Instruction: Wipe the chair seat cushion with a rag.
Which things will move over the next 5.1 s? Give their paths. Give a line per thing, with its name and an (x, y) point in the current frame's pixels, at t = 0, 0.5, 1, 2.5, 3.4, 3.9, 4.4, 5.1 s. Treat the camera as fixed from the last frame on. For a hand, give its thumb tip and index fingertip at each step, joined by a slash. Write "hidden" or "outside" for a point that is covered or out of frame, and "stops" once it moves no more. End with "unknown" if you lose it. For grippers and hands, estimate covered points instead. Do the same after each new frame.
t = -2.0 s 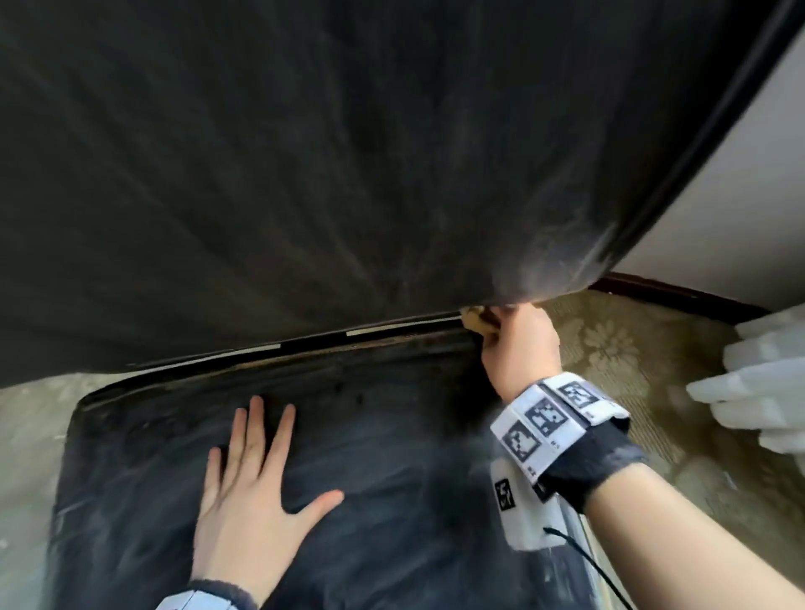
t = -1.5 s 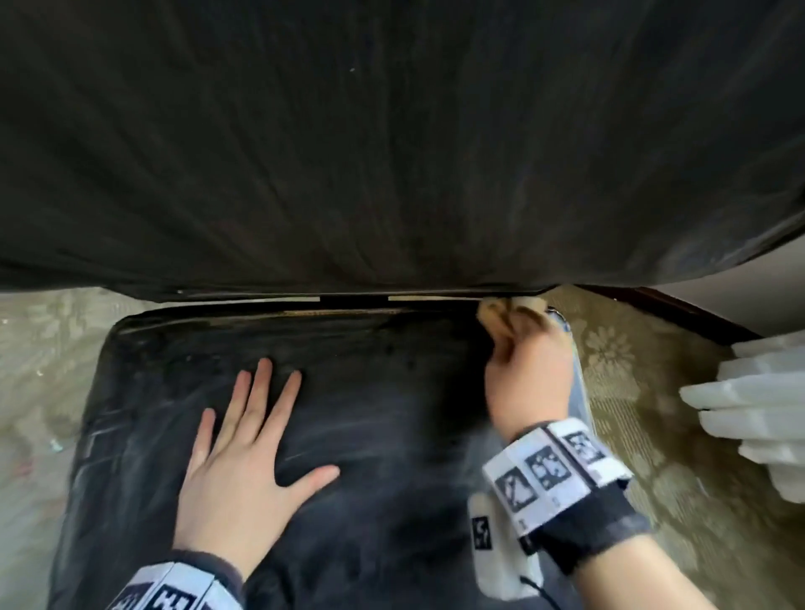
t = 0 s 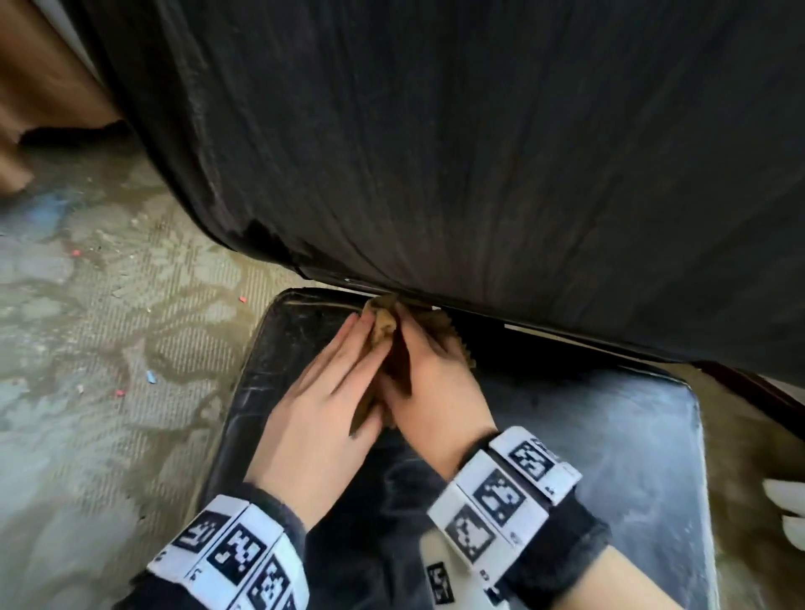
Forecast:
yellow rag: (396, 337) (412, 334) (395, 320) (390, 349) (349, 312) (348, 319) (571, 384) (631, 401)
left hand: (380, 402)/(388, 337) (409, 374)/(417, 337) (368, 360)/(409, 321) (387, 459)/(324, 337) (388, 453)/(320, 331) (390, 448)/(324, 344) (396, 447)/(323, 320) (475, 468)/(444, 353)
right hand: (373, 369)/(389, 301) (489, 411)/(480, 366) (513, 411)/(497, 363) (392, 402)/(382, 362) (363, 325)/(369, 310) (375, 332)/(386, 355) (584, 378)/(544, 336) (641, 402)/(617, 378)

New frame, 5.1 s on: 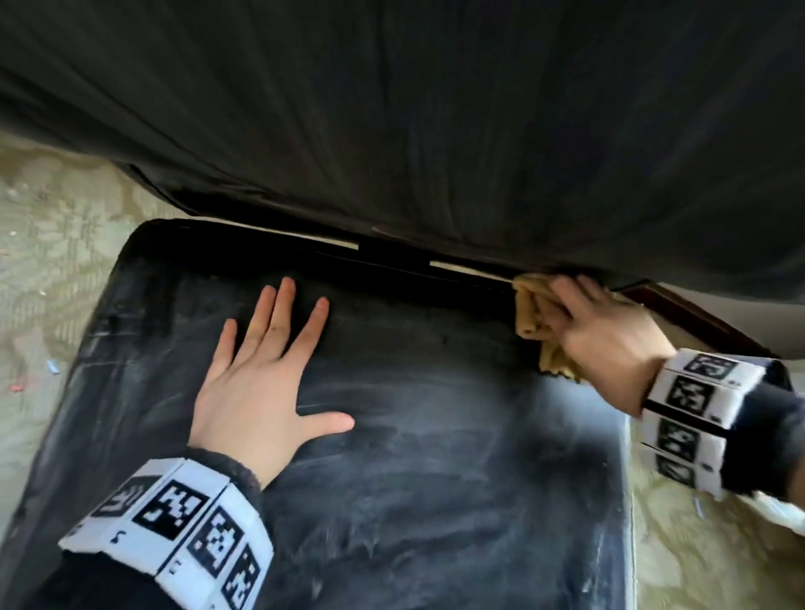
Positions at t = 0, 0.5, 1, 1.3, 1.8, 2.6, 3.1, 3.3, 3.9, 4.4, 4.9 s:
yellow rag: (541, 321) (522, 304) (525, 314) (690, 350) (620, 420) (625, 403) (637, 486) (627, 481) (646, 588) (636, 555) outside
left hand: (367, 410)/(320, 283) (356, 416)/(329, 284) (453, 440)/(419, 303) (451, 410)/(438, 298) (591, 497)/(605, 362) (589, 496)/(603, 363) (589, 493)/(606, 362) (583, 493)/(601, 362) (583, 493)/(591, 358) (582, 495)/(589, 360) (631, 597)/(650, 449)
right hand: (544, 317)/(532, 301) (528, 317)/(527, 325) (535, 296)/(529, 298) (703, 350)/(689, 330) (640, 426)/(613, 395) (644, 421)/(630, 381) (662, 506)/(633, 477) (648, 493)/(622, 463) (666, 595)/(630, 568) (653, 561)/(627, 530) outside/(644, 599)

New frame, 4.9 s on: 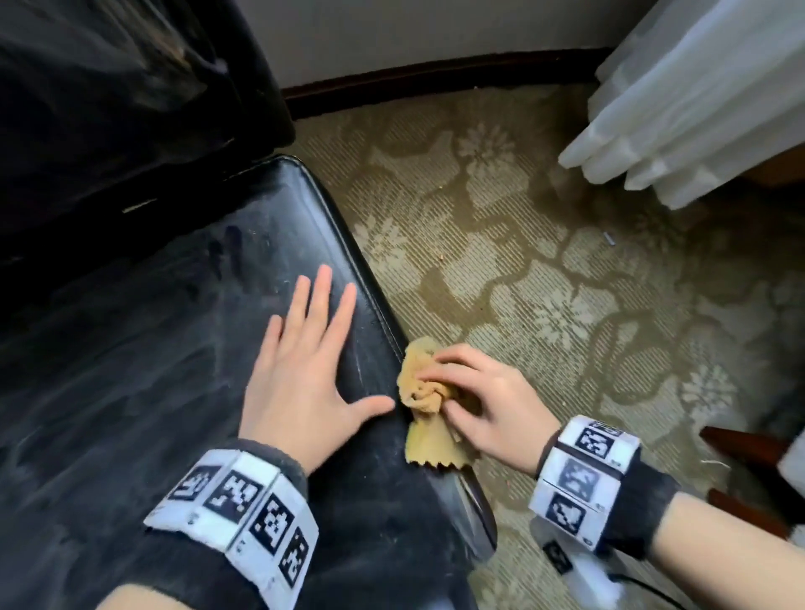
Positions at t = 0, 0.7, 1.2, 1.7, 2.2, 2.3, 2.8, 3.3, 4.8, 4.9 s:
yellow rag: (429, 405) (484, 526) (487, 544) (463, 488) (393, 359) (405, 375) (300, 179) (399, 363) (86, 291) outside
left hand: (390, 388)/(336, 267) (408, 417)/(357, 290) (407, 420)/(359, 293) (407, 416)/(357, 290) (383, 407)/(348, 286) (378, 405)/(344, 282) (375, 383)/(302, 251) (378, 394)/(313, 258) (68, 454)/outside (8, 482)/outside
right hand: (448, 403)/(420, 378) (503, 528)/(470, 507) (500, 545)/(473, 527) (486, 514)/(458, 493) (416, 353)/(387, 340) (424, 373)/(394, 357) (322, 176)/(296, 156) (418, 361)/(386, 346) (109, 282)/(64, 252) (16, 309)/outside

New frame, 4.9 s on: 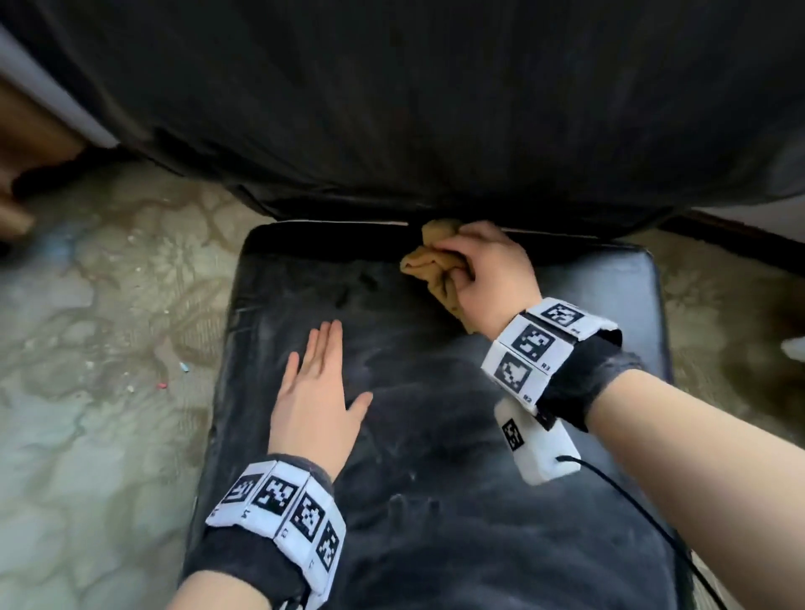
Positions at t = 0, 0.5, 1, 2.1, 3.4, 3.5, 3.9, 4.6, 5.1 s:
yellow rag: (436, 267) (218, 259) (248, 290) (244, 316) (237, 388) (228, 438) (224, 469) (204, 584) (216, 474)
left hand: (377, 377)/(338, 305) (207, 359)/(181, 300) (242, 293)/(228, 265) (209, 356)/(237, 298) (207, 442)/(228, 375) (199, 493)/(216, 423) (191, 539)/(195, 456) outside/(193, 561) (176, 537)/(196, 456)
right hand: (462, 269)/(438, 239) (233, 248)/(208, 222) (256, 271)/(238, 245) (289, 257)/(261, 220) (275, 320)/(260, 240) (276, 319)/(259, 240) (279, 320)/(258, 241) (278, 321)/(256, 241) (282, 314)/(259, 242)

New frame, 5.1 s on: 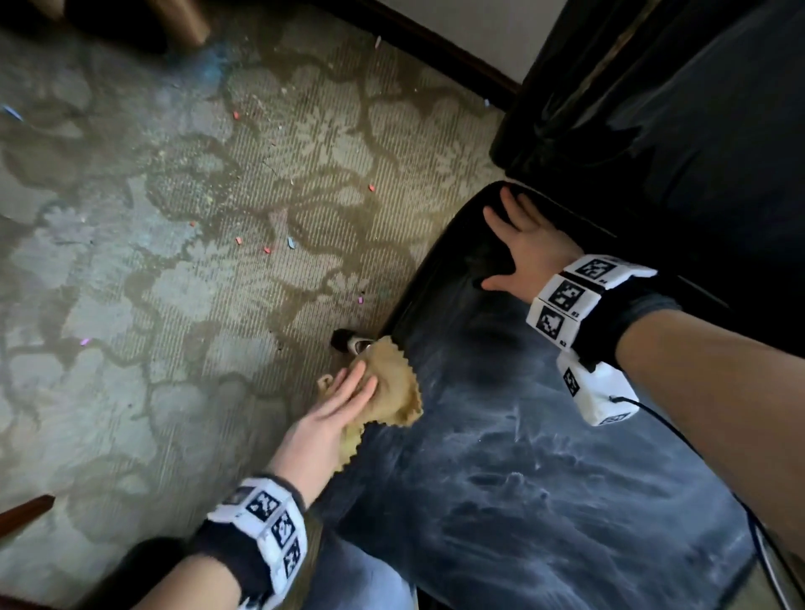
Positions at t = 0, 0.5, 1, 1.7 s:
yellow rag: (377, 390) (498, 360) (632, 432) (582, 439)
left hand: (329, 422)/(372, 371) (427, 371)/(486, 301) (601, 444)/(706, 377) (567, 480)/(621, 388)
right hand: (481, 281)/(487, 201) (530, 324)/(531, 312) (633, 399)/(606, 396) (619, 444)/(620, 415)

